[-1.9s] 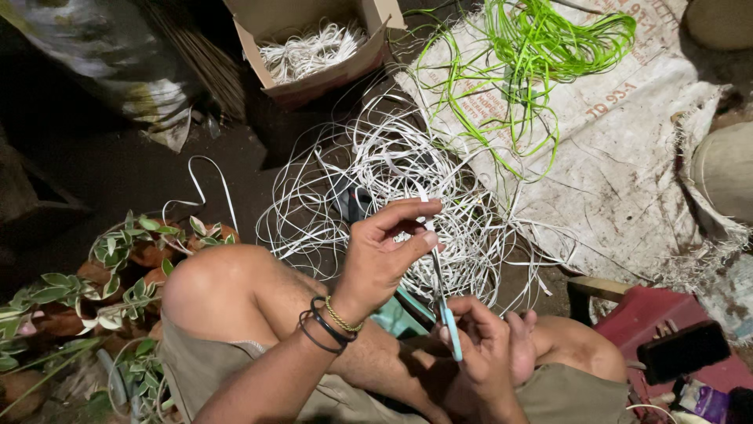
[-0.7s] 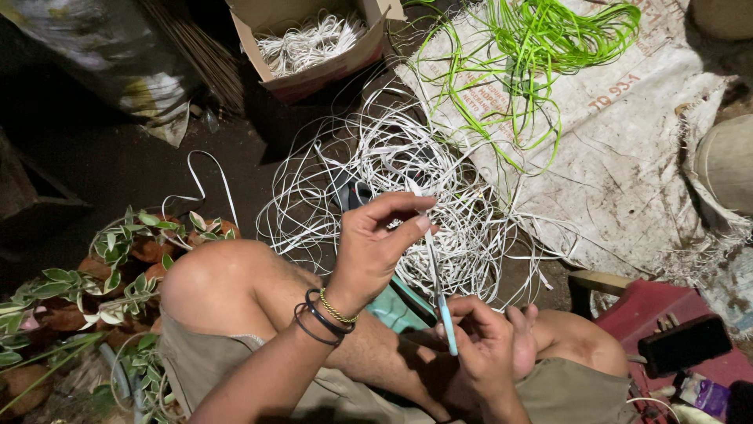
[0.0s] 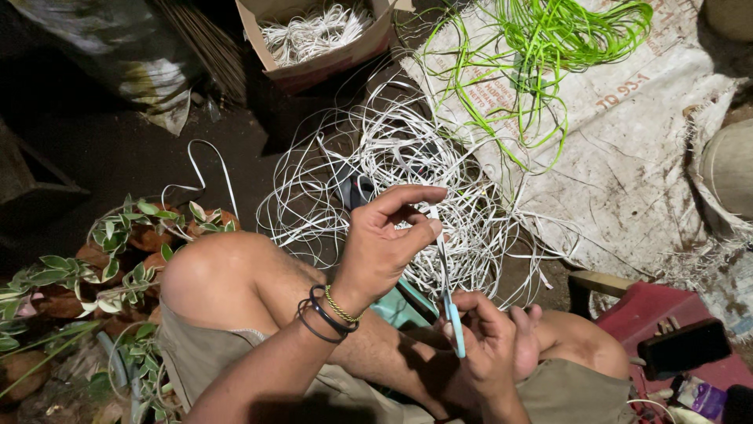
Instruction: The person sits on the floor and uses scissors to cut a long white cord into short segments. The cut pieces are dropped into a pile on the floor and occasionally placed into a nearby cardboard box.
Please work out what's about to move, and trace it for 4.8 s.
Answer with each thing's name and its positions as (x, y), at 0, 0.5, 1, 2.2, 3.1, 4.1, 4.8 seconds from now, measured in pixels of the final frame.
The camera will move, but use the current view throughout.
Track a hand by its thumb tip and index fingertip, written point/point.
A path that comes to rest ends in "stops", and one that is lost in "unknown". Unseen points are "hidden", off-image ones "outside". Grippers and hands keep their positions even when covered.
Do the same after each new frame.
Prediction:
left hand: (437, 226)/(441, 191) (436, 227)/(441, 194) (440, 226)/(451, 206) (434, 220)/(443, 195) (433, 225)/(444, 203) (437, 229)/(448, 206) (433, 226)/(437, 193)

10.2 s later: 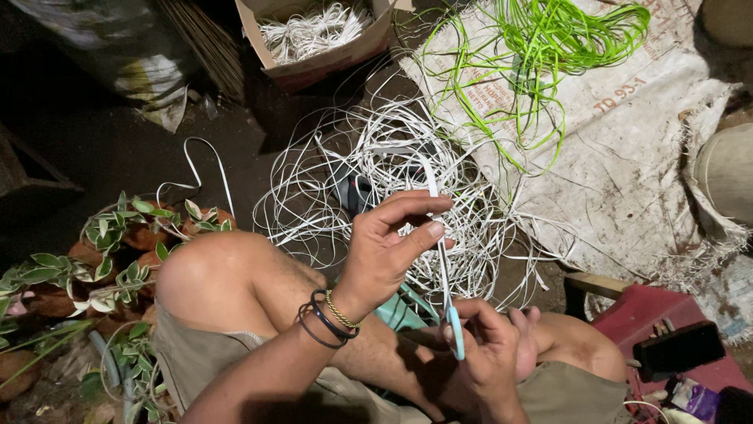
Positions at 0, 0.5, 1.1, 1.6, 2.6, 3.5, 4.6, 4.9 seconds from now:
left hand: (437, 227)/(447, 207) (440, 234)/(446, 193) (439, 228)/(445, 196) (433, 222)/(439, 192) (437, 226)/(447, 209) (440, 233)/(450, 205) (442, 236)/(453, 218) (438, 235)/(438, 190)

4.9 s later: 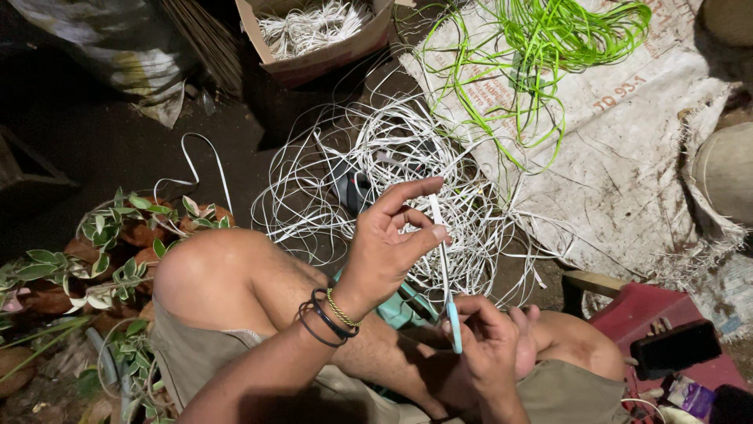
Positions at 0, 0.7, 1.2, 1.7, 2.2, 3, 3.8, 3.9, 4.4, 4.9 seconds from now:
left hand: (440, 232)/(440, 188) (444, 232)/(449, 201) (436, 224)/(444, 207) (444, 232)/(453, 212) (434, 217)/(441, 195) (440, 231)/(443, 194) (447, 235)/(453, 210) (445, 234)/(451, 209) (437, 224)/(445, 197) (443, 229)/(451, 208)

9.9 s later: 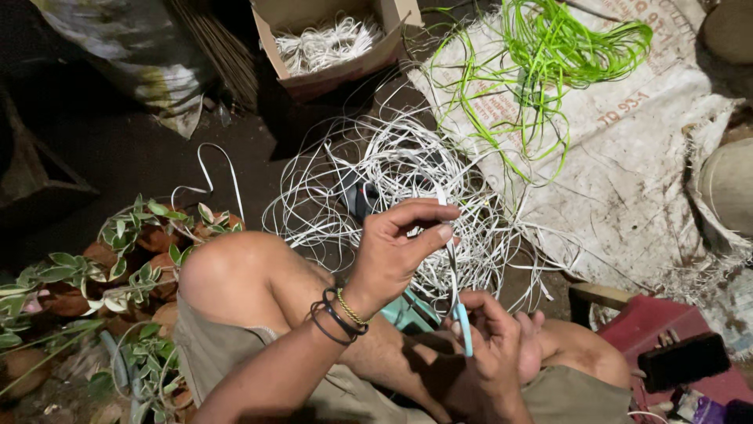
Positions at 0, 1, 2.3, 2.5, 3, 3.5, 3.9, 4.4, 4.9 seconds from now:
left hand: (447, 234)/(454, 214) (453, 240)/(457, 214) (439, 227)/(451, 205) (445, 233)/(460, 214) (447, 240)/(467, 222) (444, 240)/(464, 222) (444, 240)/(465, 221) (439, 240)/(455, 203) (446, 241)/(462, 211)

